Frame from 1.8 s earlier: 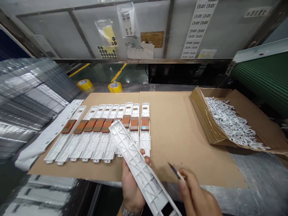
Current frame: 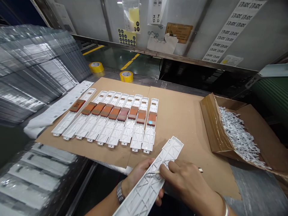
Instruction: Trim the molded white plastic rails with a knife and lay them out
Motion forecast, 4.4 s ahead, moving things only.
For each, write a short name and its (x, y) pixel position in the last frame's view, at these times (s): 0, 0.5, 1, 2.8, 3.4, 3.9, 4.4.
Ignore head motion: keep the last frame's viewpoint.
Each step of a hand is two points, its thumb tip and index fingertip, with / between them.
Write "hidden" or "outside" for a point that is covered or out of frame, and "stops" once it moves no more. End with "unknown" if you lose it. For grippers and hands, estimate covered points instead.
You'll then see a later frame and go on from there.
white ribbed plastic rail: (148, 183) (147, 179) (143, 168) hidden (59, 122) (73, 120) (73, 122)
trimming knife with pale handle: (159, 172) (157, 170) (183, 144) hidden hidden hidden hidden
left hand: (157, 160)/(167, 179) (155, 159)/(163, 176) (145, 148)/(156, 164) unknown
right hand: (167, 173)/(165, 174) (165, 171)/(162, 171) (185, 150)/(182, 144) (139, 121)/(133, 118) (84, 114)/(90, 101) (88, 114)/(93, 105) (86, 107)/(91, 105)

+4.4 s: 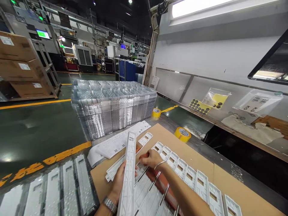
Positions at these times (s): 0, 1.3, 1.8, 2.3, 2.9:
white ribbed plastic rail: (128, 179) outside (161, 205) (138, 172) (111, 160)
orange-brown taped weight block: (143, 158) outside (165, 215) (135, 176) (115, 148)
right hand: (141, 159)/(144, 158) (175, 202)/(161, 204) (175, 183)/(167, 183) unknown

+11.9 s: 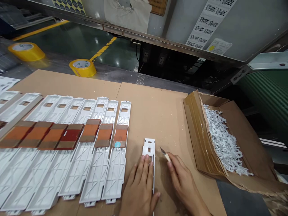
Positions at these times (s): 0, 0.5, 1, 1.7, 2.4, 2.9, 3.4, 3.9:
trimming knife with pale handle: (167, 157) (159, 158) (158, 159) (159, 160) (158, 159) (158, 160) (158, 159) (158, 154)
left hand: (158, 185)/(155, 162) (155, 191)/(153, 171) (149, 187)/(153, 170) (149, 184)/(153, 171) (152, 189)/(152, 171) (153, 190)/(152, 171) stops
right hand: (169, 163)/(163, 154) (163, 160)/(160, 158) (162, 159)/(160, 158) (163, 162)/(163, 162) (163, 161)/(163, 159) (162, 161)/(162, 160) (163, 161)/(163, 158) (161, 152)/(164, 151)

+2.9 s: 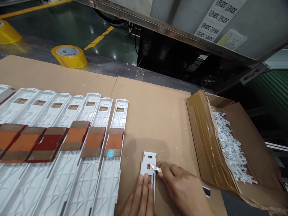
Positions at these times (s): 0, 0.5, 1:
trimming knife with pale handle: (158, 170) (158, 168) (159, 163)
right hand: (164, 172)/(163, 170) (164, 171)/(164, 167) (162, 161)/(165, 160)

